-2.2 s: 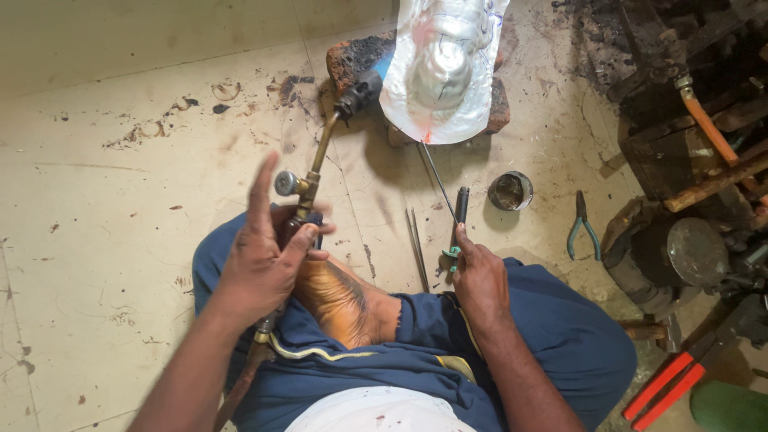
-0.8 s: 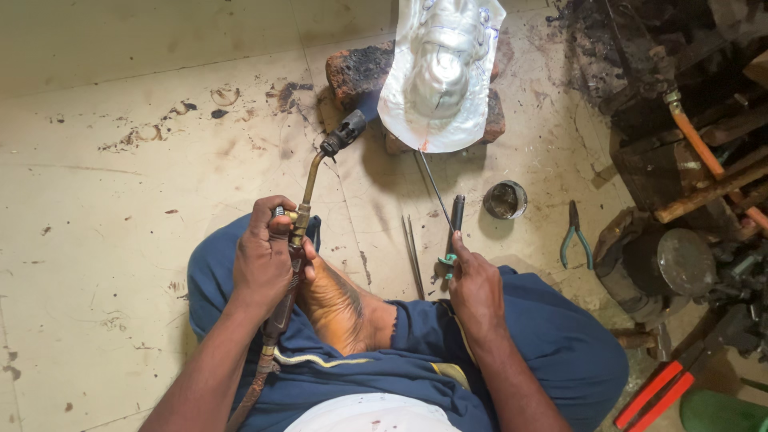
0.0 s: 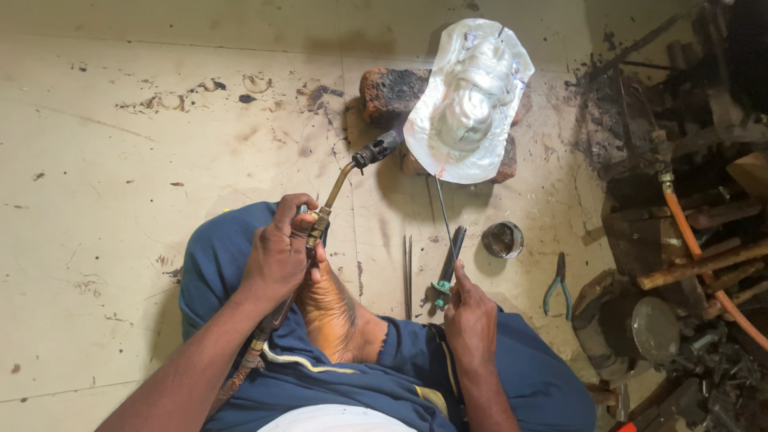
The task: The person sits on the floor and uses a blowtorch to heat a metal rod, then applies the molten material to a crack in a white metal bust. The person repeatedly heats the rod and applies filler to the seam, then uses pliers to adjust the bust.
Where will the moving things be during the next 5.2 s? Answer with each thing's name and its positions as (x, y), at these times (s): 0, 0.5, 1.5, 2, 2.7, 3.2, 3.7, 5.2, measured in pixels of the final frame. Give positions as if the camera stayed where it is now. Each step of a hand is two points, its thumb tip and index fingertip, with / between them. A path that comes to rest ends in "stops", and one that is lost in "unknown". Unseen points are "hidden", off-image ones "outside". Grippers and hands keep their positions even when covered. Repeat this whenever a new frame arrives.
brass gas blowtorch: (318, 228) (319, 221) (333, 231) (331, 229) (339, 234) stops
thin metal rod: (451, 246) (489, 265) (441, 276) (439, 269) stops
left hand: (313, 223)/(317, 208) (328, 217)/(314, 197) (345, 247)/(338, 241) (343, 245)/(340, 242) (347, 251)/(342, 245) (351, 254)/(346, 248) (352, 246)/(344, 248) (350, 245)/(343, 245)
right hand: (456, 299)/(459, 260) (480, 313)/(490, 282) (433, 315)/(433, 293) (312, 271)/(303, 273) (321, 264)/(313, 264) (323, 265)/(315, 264) (334, 270)/(309, 257) (435, 284)/(445, 280)

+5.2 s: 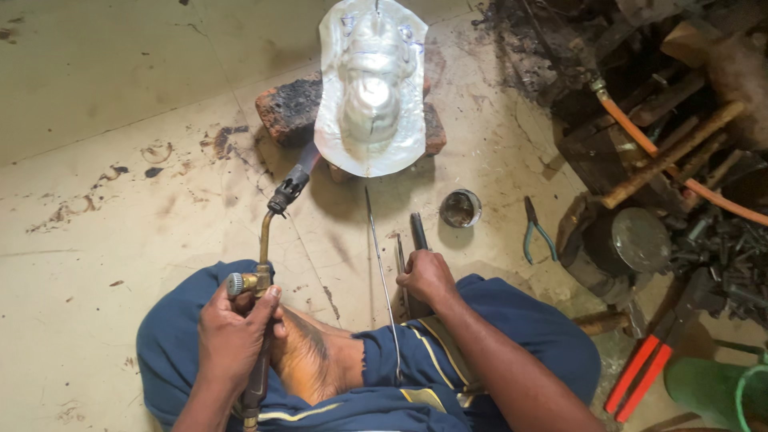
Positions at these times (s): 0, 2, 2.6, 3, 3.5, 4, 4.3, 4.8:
brass gas blowtorch: (262, 281) hidden (201, 317) (210, 305) (254, 274) (258, 269) (246, 274) (272, 255)
silver metal face bust: (371, 89) (375, 110) (398, 115) (361, 111) (361, 111) (358, 107) (364, 110) (378, 85)
teal-handled pliers: (534, 227) (450, 72) (387, 206) (311, 232) (463, 183) (446, 162) (429, 192) (404, 176)
right hand: (400, 281)/(410, 273) (462, 85)/(465, 98) (419, 169)/(412, 177) (333, 194)/(325, 200) (462, 187)/(462, 200) (443, 175)/(448, 185) (426, 207)/(428, 215) (395, 187)/(396, 198)

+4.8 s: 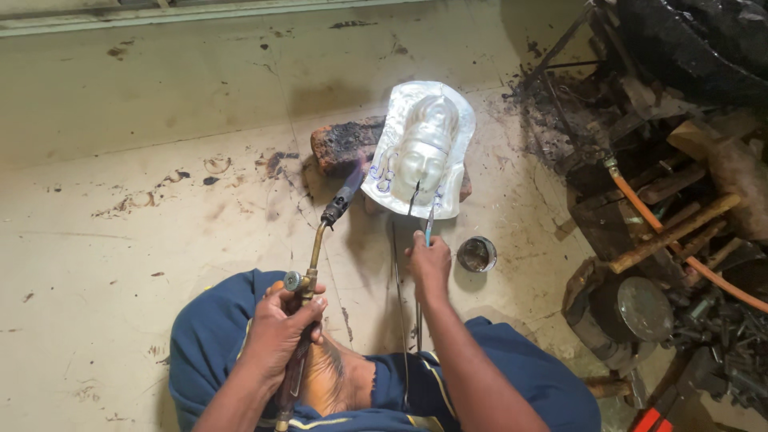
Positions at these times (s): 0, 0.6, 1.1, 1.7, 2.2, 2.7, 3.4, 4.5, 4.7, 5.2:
brass gas blowtorch: (308, 284) (345, 296) (393, 284) (392, 292) (392, 291) (384, 301) (376, 290) (377, 269) (378, 259) (382, 268)
teal-handled pliers: (430, 228) (541, 297) (534, 300) stops
left hand: (324, 303)/(324, 291) (358, 323)/(358, 293) (396, 316)/(360, 252) (398, 322)/(354, 252) (396, 327)/(355, 253) (388, 341)/(345, 266) (378, 319)/(342, 250) (381, 300)/(347, 237) (382, 288)/(349, 228) (388, 299)/(356, 235)
right hand: (419, 237)/(418, 247) (522, 306)/(537, 310) (425, 283)/(433, 264) (391, 272)/(395, 240) (389, 277)/(395, 248) (378, 288)/(387, 259) (475, 309)/(501, 292) (539, 335)/(559, 330) stops

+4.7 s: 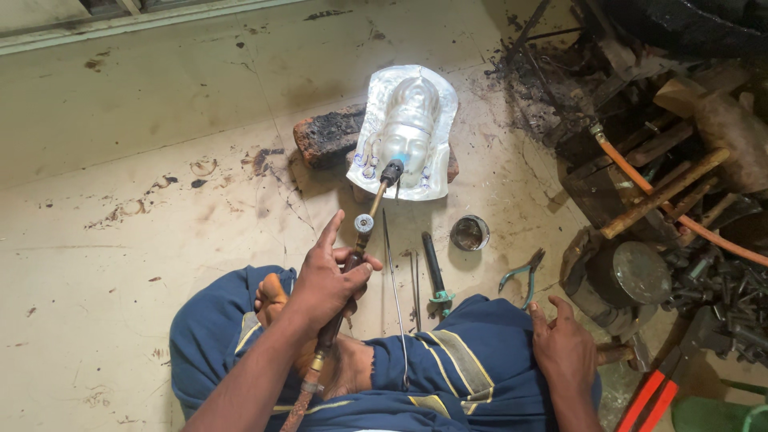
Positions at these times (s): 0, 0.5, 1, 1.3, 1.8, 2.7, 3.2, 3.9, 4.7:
brass gas blowtorch: (361, 240) (366, 248) (381, 258) (388, 255) (382, 272) (370, 292) (376, 289) (364, 289) (372, 288)
left hand: (367, 268)/(331, 211) (372, 278)/(339, 218) (384, 289)/(350, 224) (390, 285)/(355, 218) (381, 306)/(350, 237) (370, 325)/(343, 250) (376, 319)/(347, 250) (362, 324)/(339, 250) (370, 319)/(346, 248)

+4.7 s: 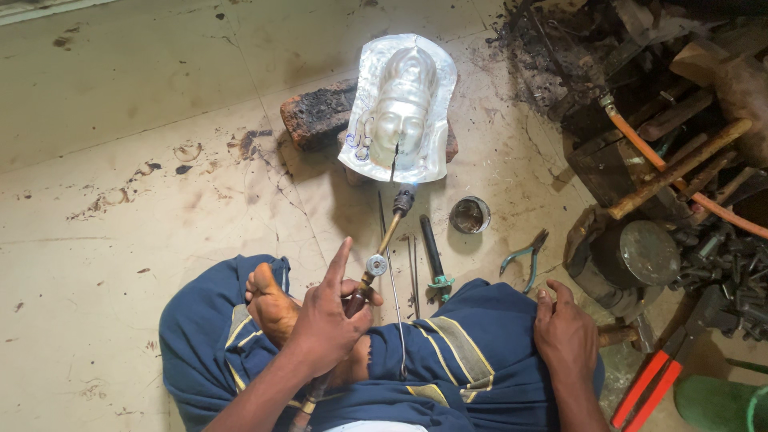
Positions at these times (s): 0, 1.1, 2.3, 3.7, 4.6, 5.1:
brass gas blowtorch: (368, 276) (354, 253) (328, 263) (324, 263) (341, 249) (355, 249)
left hand: (367, 308)/(341, 235) (355, 285)/(325, 217) (329, 294)/(309, 230) (326, 293)/(302, 230) (347, 277)/(317, 212) (359, 280)/(328, 213)

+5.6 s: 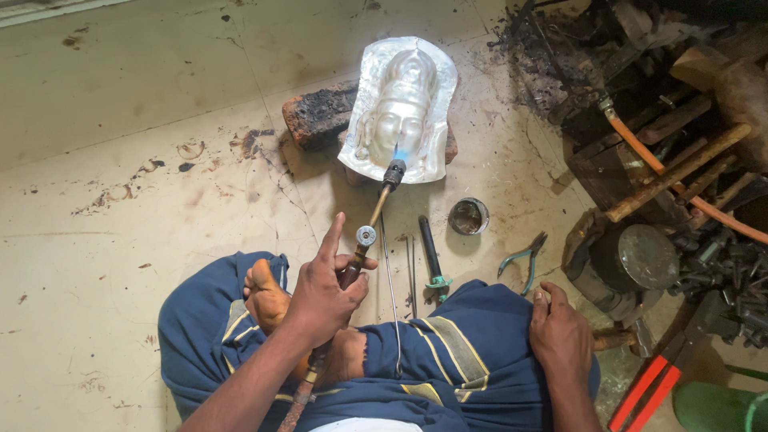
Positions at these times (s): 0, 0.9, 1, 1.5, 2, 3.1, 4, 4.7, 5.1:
brass gas blowtorch: (361, 250) (358, 246) (360, 248) (354, 255) (356, 262) (354, 258) (351, 277) (365, 278) (353, 274)
left hand: (361, 279)/(334, 211) (360, 277)/(332, 208) (361, 278)/(333, 209) (357, 285)/(330, 217) (356, 293)/(331, 224) (355, 289)/(329, 218) (351, 307)/(329, 236) (362, 308)/(343, 238) (352, 304)/(331, 231)

